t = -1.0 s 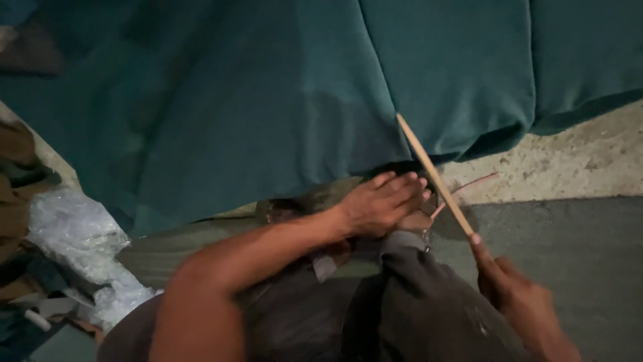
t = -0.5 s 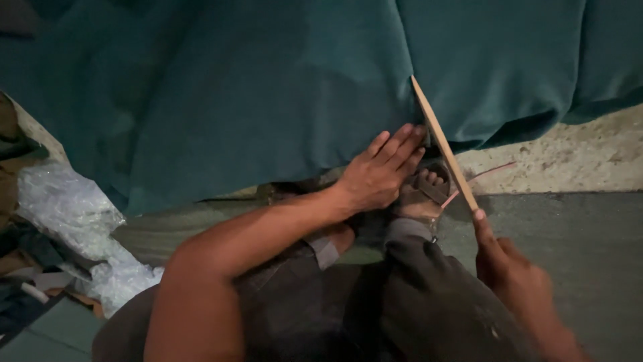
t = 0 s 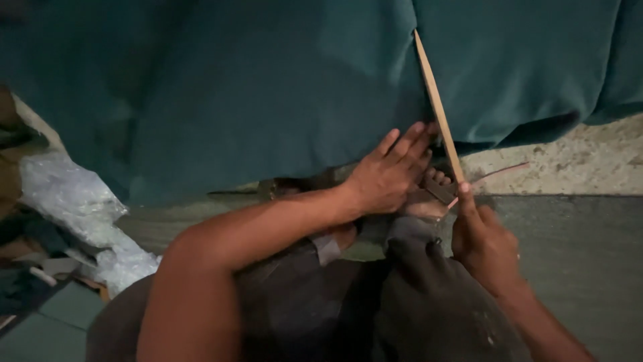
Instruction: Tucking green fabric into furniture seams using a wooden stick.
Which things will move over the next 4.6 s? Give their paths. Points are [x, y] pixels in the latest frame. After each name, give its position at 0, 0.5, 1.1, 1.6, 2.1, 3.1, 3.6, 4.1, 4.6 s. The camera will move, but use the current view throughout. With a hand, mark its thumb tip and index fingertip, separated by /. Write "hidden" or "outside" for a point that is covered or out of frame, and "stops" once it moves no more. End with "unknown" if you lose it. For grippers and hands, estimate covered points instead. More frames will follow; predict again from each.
pointed wooden stick: [447, 133] [443, 100] [469, 110] [490, 117] [450, 108] [450, 104] [450, 103] hidden hidden
left hand: [420, 176]/[427, 147] [420, 176]/[429, 143] [427, 167]/[434, 135] [419, 137]/[439, 124] [392, 81]/[407, 43] [393, 74]/[407, 37] [394, 72]/[414, 34] [401, 72]/[418, 29] [402, 71]/[426, 34]
right hand: [464, 222]/[467, 183] [458, 197]/[463, 156] unknown

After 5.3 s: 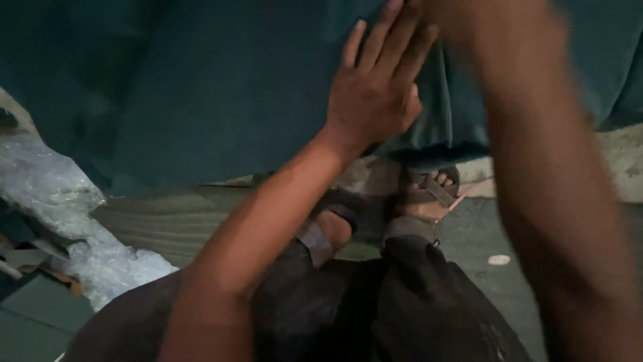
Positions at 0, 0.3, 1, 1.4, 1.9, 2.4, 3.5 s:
pointed wooden stick: hidden hidden [439, 121] [353, 94] outside outside outside
left hand: [405, 75]/[430, 29] [399, 68]/[427, 41] [472, 90]/[454, 77] [404, 4]/[375, 30] outside outside outside
right hand: outside [524, 41]/outside [489, 239]/[486, 153] [503, 15]/outside [489, 23]/outside [483, 13]/outside outside

